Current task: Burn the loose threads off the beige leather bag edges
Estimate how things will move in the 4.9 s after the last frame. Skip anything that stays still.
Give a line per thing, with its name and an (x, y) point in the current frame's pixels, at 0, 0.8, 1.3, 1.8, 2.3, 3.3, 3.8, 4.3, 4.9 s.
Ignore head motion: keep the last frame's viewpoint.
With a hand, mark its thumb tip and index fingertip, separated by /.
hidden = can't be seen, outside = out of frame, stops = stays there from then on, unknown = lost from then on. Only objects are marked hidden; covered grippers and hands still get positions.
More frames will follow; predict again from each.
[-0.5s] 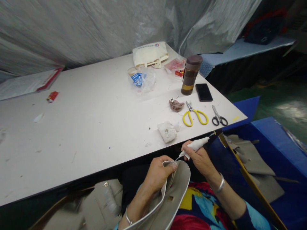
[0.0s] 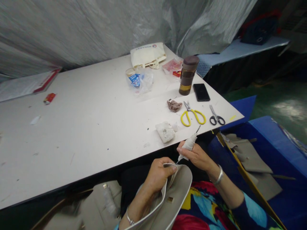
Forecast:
white thread-burning pen: (188, 146) (191, 130) (180, 130) (188, 140) (183, 144) (199, 167) (190, 170) (203, 170) (172, 216)
beige leather bag: (167, 201) (158, 196) (156, 196) (156, 197) (158, 200) (158, 204) (161, 209) (111, 228) (105, 216)
left hand: (178, 168)/(176, 170) (165, 159)/(162, 159) (166, 159)/(162, 159) (165, 158)/(162, 160) (166, 160)/(164, 161) (168, 162)/(164, 163) (172, 168)/(168, 167) (97, 169)/(96, 164) (64, 197)/(58, 195)
right hand: (177, 148)/(181, 155) (180, 128)/(179, 131) (171, 130)/(172, 132) (178, 139)/(178, 145) (173, 146)/(174, 152) (183, 157)/(179, 150) (175, 163)/(173, 158) (185, 159)/(182, 152) (152, 214)/(146, 205)

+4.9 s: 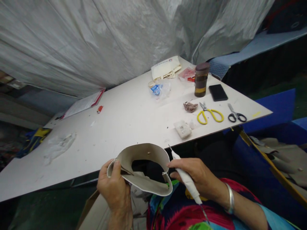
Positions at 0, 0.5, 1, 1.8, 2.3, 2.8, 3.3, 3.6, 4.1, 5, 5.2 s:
white thread-burning pen: (187, 179) (165, 179) (166, 178) (178, 163) (179, 165) (179, 159) (204, 148) (211, 134) (205, 127) (204, 128) (205, 135)
beige leather bag: (141, 172) (141, 167) (142, 167) (155, 196) (155, 190) (161, 188) (133, 178) (151, 180) (173, 176) (168, 176) (170, 176)
left hand: (119, 159)/(115, 159) (121, 159)/(119, 159) (122, 162)/(118, 162) (85, 208)/(95, 205) (161, 171)/(169, 158) (168, 159)/(170, 153) (130, 143)/(130, 146) (170, 146)/(169, 149) (185, 159)/(184, 160) (178, 154)/(177, 155) (179, 155)/(178, 155)
right hand: (172, 176)/(168, 168) (165, 176)/(157, 172) (167, 175)/(154, 173) (168, 162)/(169, 153) (166, 163)/(168, 158) (167, 155)/(170, 150) (191, 144)/(186, 138) (199, 129)/(198, 130) (193, 126)/(193, 127) (192, 127)/(193, 127) (192, 135)/(190, 138)

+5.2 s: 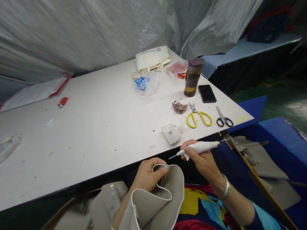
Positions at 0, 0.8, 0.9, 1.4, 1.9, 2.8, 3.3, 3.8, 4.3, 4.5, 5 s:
white thread-burning pen: (199, 148) (191, 155) (194, 160) (203, 137) (192, 134) (178, 150) (173, 152) (171, 151) (181, 185) (190, 175) (171, 175)
beige leather bag: (157, 201) (163, 208) (163, 206) (152, 200) (135, 199) (139, 206) (140, 207) (142, 207) (141, 208) (141, 212) (153, 228)
left hand: (168, 170)/(167, 169) (175, 176)/(172, 176) (175, 176)/(172, 177) (163, 164)/(160, 165) (149, 167)/(146, 168) (154, 170)/(152, 171) (154, 171)/(153, 170) (156, 170)/(154, 170) (154, 168)/(152, 169) (154, 169)/(152, 170) (158, 175)/(157, 175)
right hand: (184, 147)/(182, 149) (176, 162)/(180, 166) (178, 166)/(181, 171) (190, 134)/(188, 136) (180, 134)/(181, 136) (165, 152)/(166, 158) (160, 157)/(162, 161) (159, 156)/(161, 160) (161, 190)/(158, 183) (172, 168)/(165, 159) (157, 184)/(157, 168)

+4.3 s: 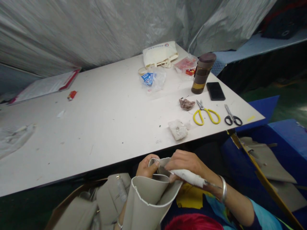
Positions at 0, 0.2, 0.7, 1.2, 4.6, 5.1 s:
white thread-burning pen: (189, 177) (199, 168) (179, 167) (179, 170) (192, 205) (186, 186)
beige leather bag: (151, 195) (151, 195) (158, 200) (158, 201) (266, 164) (266, 164)
beige leather bag: (113, 198) (113, 198) (113, 198) (113, 198) outside (154, 215)
left hand: (161, 161)/(158, 162) (161, 162)/(158, 163) (165, 168)/(164, 168) (169, 175)/(163, 168) unknown
right hand: (169, 180)/(166, 174) (180, 160)/(174, 152) (165, 175)/(164, 160) (165, 176)/(165, 166) (175, 202)/(174, 196) (170, 182)/(169, 177)

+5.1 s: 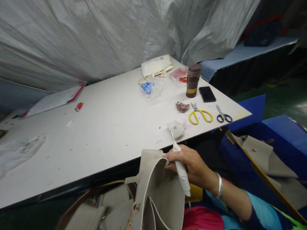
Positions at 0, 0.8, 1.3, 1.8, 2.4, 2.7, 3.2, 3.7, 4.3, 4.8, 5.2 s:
white thread-burning pen: (181, 169) (178, 173) (183, 164) (207, 139) (197, 129) (193, 128) (198, 136) (194, 142) (189, 142) (200, 128) (194, 127)
beige leather bag: (156, 193) (152, 201) (161, 194) (168, 180) (169, 179) (170, 180) (170, 181) (171, 182) (172, 183) (169, 183) (169, 183)
right hand: (169, 168)/(167, 162) (161, 172)/(163, 168) (168, 160)/(171, 158) (194, 134)/(188, 132) (184, 127)/(185, 128) (182, 128)/(184, 129) (184, 136)/(185, 139) (181, 143)/(183, 146) (179, 143)/(183, 150) (189, 126)/(189, 130) (184, 126)/(185, 128)

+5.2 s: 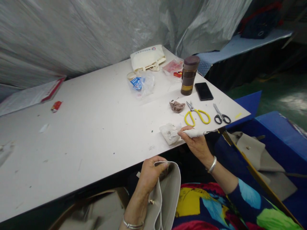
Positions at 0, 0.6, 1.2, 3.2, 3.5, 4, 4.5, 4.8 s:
white thread-burning pen: (191, 134) (197, 142) (189, 151) (196, 200) (165, 213) (145, 188) (170, 196) (171, 196)
beige leather bag: (163, 198) (162, 199) (163, 200) outside (122, 210) (122, 204) (127, 213) (126, 211)
left hand: (169, 164)/(168, 164) (168, 164)/(166, 164) (168, 166)/(167, 165) outside (94, 207)/(89, 209) (97, 209)/(95, 212) (91, 213)/(90, 215) (92, 219)/(93, 221)
right hand: (180, 132)/(181, 134) (181, 142)/(182, 147) (173, 154)/(175, 157) (174, 195)/(166, 188) (151, 208)/(144, 209) (135, 198)/(135, 184) (155, 208)/(155, 190) (167, 190)/(157, 187)

